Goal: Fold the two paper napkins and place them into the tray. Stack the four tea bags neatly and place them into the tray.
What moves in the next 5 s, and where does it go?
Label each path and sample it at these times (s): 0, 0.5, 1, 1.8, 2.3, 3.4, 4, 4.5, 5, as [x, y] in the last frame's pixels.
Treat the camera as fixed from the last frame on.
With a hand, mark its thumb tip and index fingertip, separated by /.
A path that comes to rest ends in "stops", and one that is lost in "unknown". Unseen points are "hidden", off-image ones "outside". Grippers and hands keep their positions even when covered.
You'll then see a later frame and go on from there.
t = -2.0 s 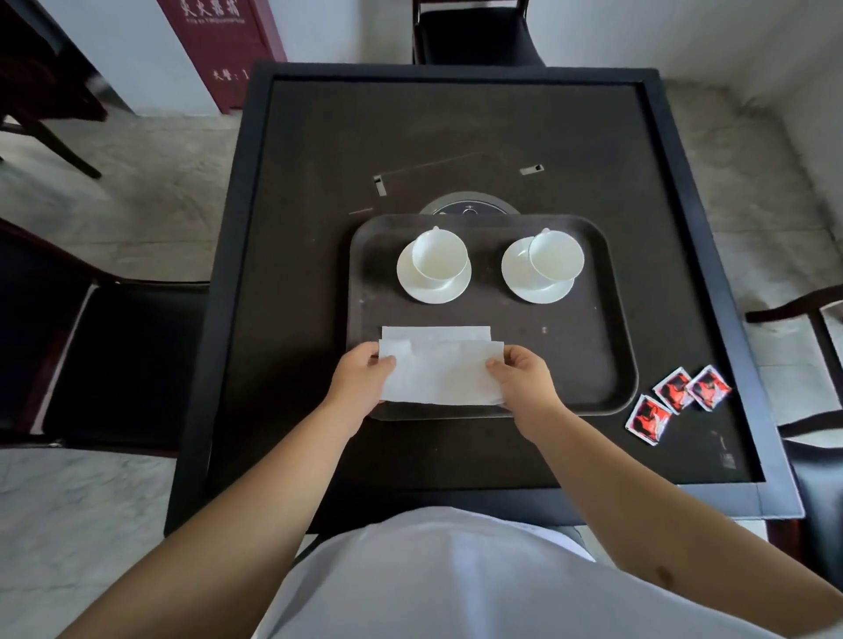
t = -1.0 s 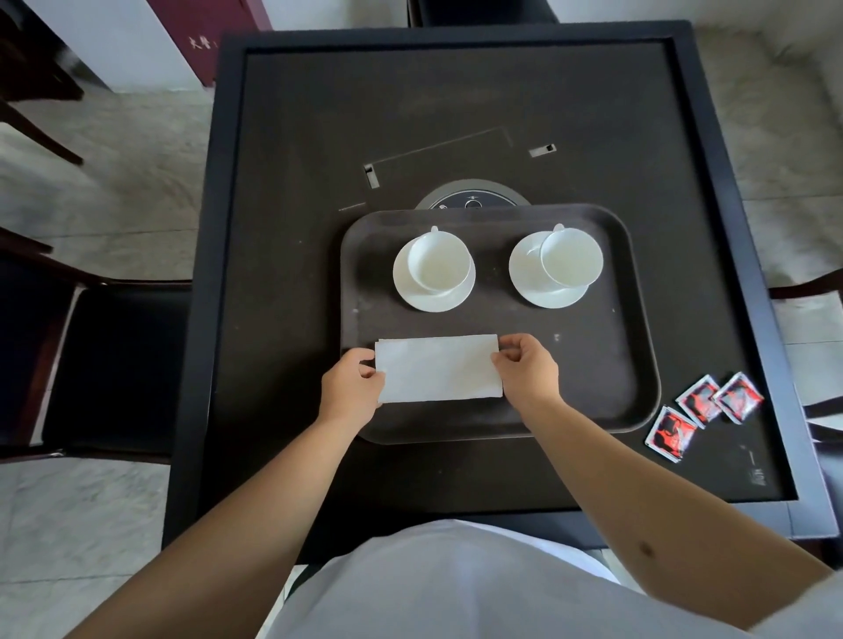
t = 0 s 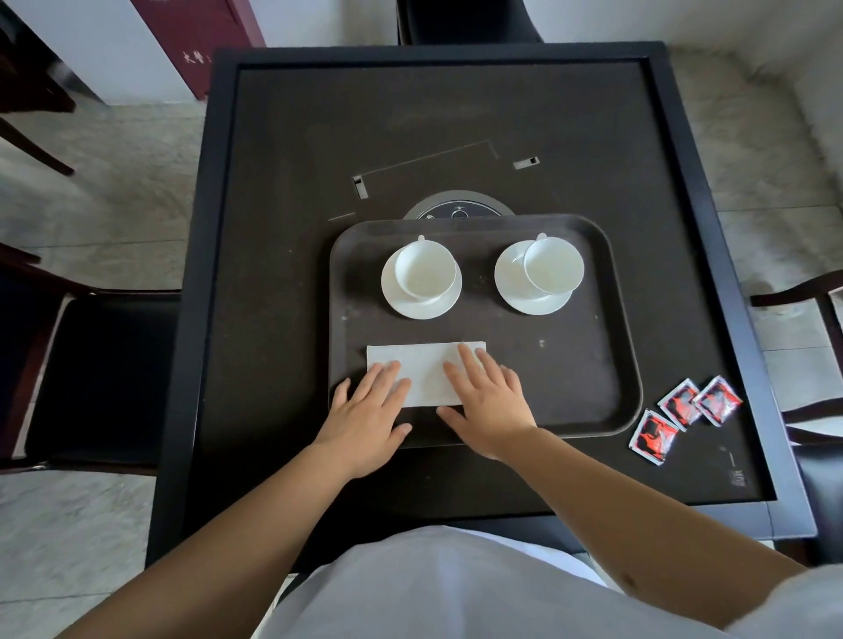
red and black tea bag: [653, 437] [653, 437] [653, 437] [653, 437] [651, 435] [693, 423] [689, 432] [662, 429] [651, 426]
left hand: [405, 420]/[403, 375] [422, 432]/[416, 379] [501, 478]/[503, 421] [651, 479]/[647, 438] [642, 491]/[646, 449] [721, 456]/[728, 442] [705, 433]/[693, 425] [672, 430]/[660, 420] [658, 426]/[652, 419]
right hand: [442, 403]/[450, 358] [472, 422]/[485, 377] [566, 512]/[583, 472] [678, 498]/[670, 453] [669, 456]/[666, 428] [733, 434]/[728, 438] [731, 422]/[732, 443] [709, 392]/[702, 375] [680, 401]/[673, 386]

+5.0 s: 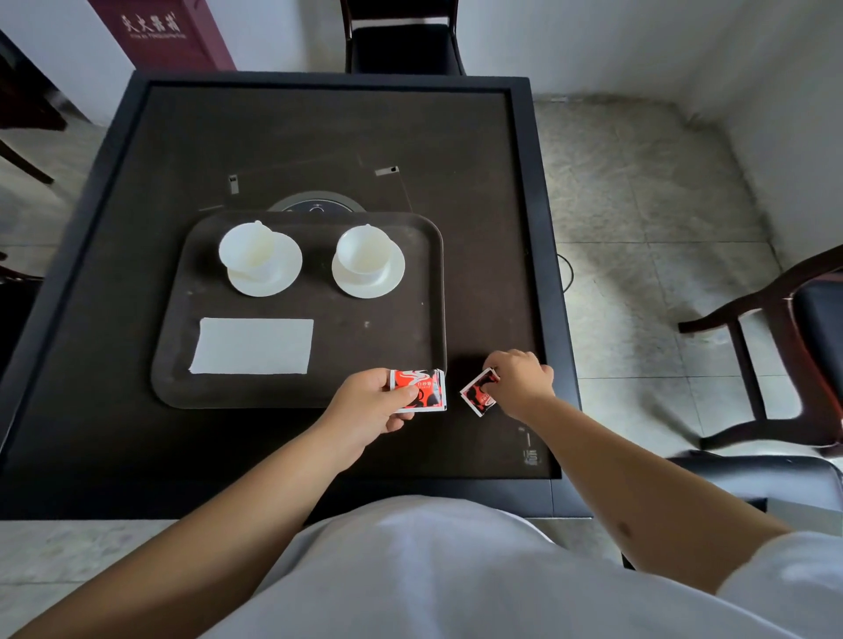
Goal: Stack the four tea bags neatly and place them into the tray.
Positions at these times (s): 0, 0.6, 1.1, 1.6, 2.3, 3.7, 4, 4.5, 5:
red and black tea bag: [418, 390] [420, 380] [415, 369] [421, 369] [424, 377] [424, 378] hidden hidden hidden
red and black tea bag: [481, 391] [470, 365] [446, 366] [429, 364] [428, 373] [431, 380] hidden hidden hidden
red and black tea bag: [519, 389] [519, 389] hidden hidden hidden [457, 373] [445, 382] [438, 377] [403, 375]
left hand: [411, 386]/[413, 381] [416, 376]/[419, 374] [427, 371]/[428, 360] [427, 371]/[427, 356] [421, 371]/[424, 362] [426, 379]/[438, 376] [433, 382]/[443, 376] [427, 376]/[436, 369] [396, 375]/[401, 365]
right hand: [485, 381]/[482, 367] [475, 374]/[461, 335] [448, 351]/[452, 349] [453, 355]/[454, 368] [462, 356]/[455, 364] [458, 359]/[450, 347] [442, 368]/[435, 346] [453, 361]/[452, 359] [424, 364]/[416, 349]

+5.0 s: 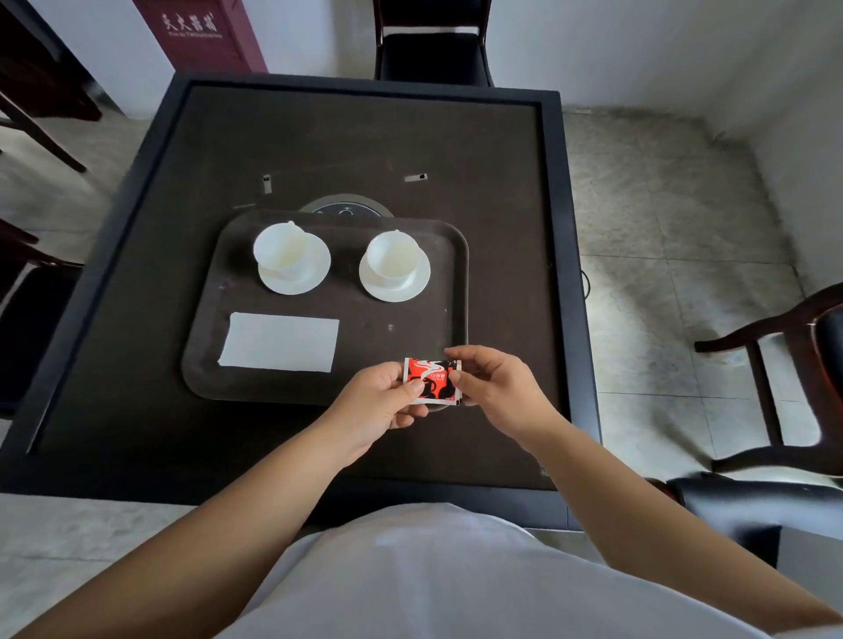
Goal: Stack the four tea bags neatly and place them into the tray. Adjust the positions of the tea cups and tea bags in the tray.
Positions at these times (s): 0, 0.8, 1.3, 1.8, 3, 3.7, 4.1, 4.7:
red and black tea bag: [432, 381] [388, 351] [394, 351] stops
left hand: [423, 380]/[427, 370] [375, 346]/[379, 344] [379, 347]/[379, 331] [381, 348]/[383, 333] [380, 366]/[383, 339] [384, 370]/[380, 320] [373, 339]/[362, 281] [350, 322]/[334, 249]
right hand: [451, 371]/[443, 355] [403, 352]/[403, 349] [406, 349]/[411, 348] [407, 351]/[410, 337] [412, 367]/[407, 345] [403, 378]/[409, 329] [382, 355]/[413, 288] [356, 332]/[397, 255]

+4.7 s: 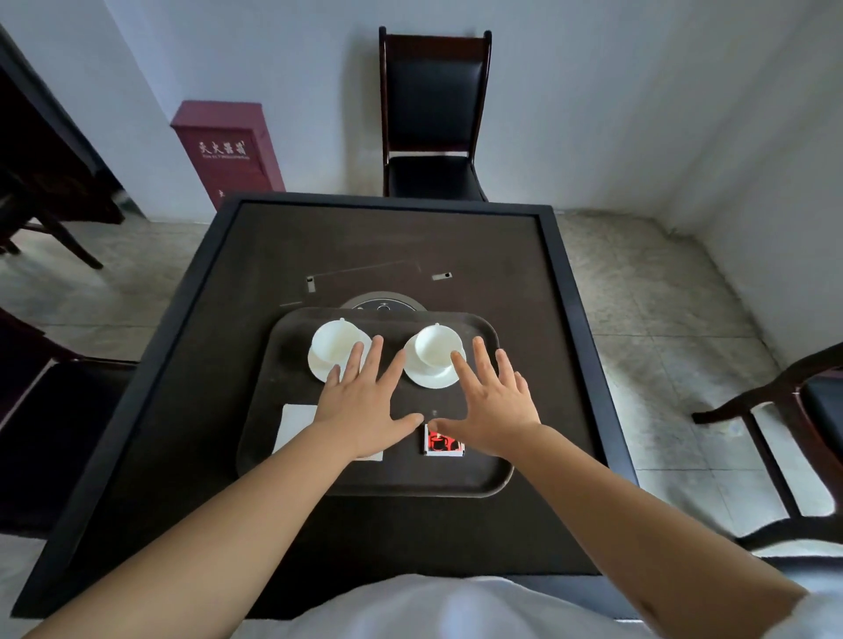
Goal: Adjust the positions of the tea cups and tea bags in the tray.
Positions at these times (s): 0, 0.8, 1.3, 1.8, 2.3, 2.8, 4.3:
left hand: [420, 411]/[401, 345] [427, 368]/[412, 319] [433, 364]/[428, 325] [423, 357]/[422, 322] [430, 372]/[421, 356] [426, 362]/[419, 337] [411, 347]/[417, 334]
right hand: [429, 421]/[456, 349] [450, 374]/[462, 323] [454, 367]/[445, 321] [448, 343]/[446, 307] [453, 334]/[447, 337] [451, 333]/[462, 349] [457, 338]/[451, 344]

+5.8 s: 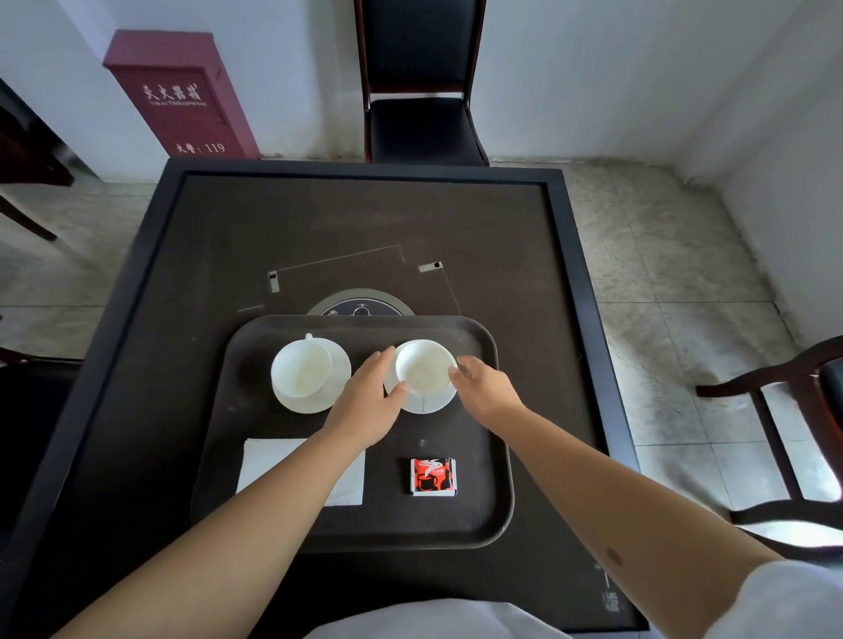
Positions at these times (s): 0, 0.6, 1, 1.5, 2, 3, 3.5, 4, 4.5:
left hand: [405, 380]/[391, 345] [401, 484]/[378, 411] [409, 524]/[377, 441] [363, 550]/[315, 468] [264, 484]/[238, 411] [273, 386]/[275, 365] [271, 379]/[270, 361] [281, 383]/[272, 362] [270, 382]/[264, 362]
right hand: [452, 366]/[457, 363] [430, 488]/[460, 409] [435, 532]/[462, 432] [383, 556]/[397, 449] [265, 526]/[296, 433] [331, 361]/[327, 343] [313, 349]/[309, 346] [326, 353]/[315, 333] [324, 357]/[311, 349]

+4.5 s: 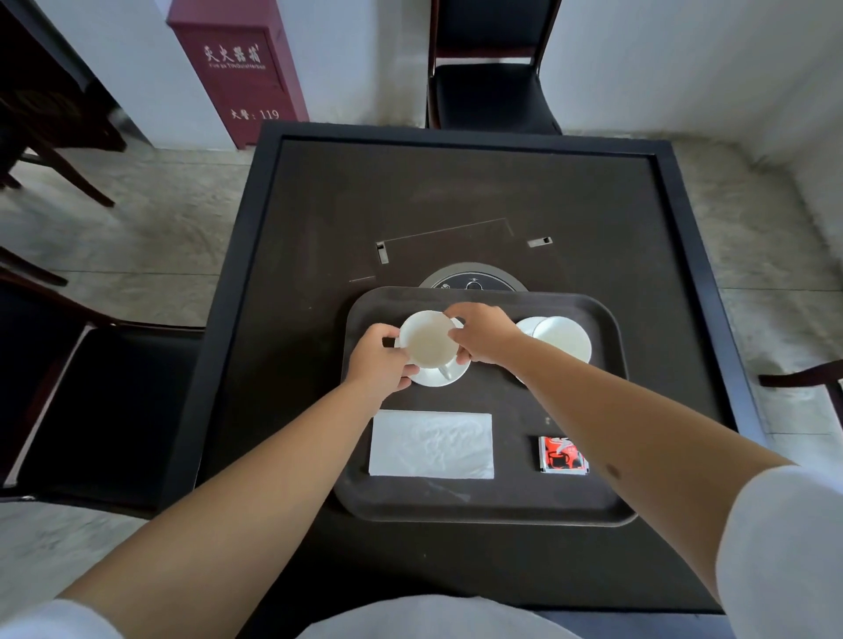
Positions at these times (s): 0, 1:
left hand: [407, 354]/[398, 333] [412, 349]/[421, 323]
right hand: [457, 331]/[440, 322] [467, 338]/[456, 335]

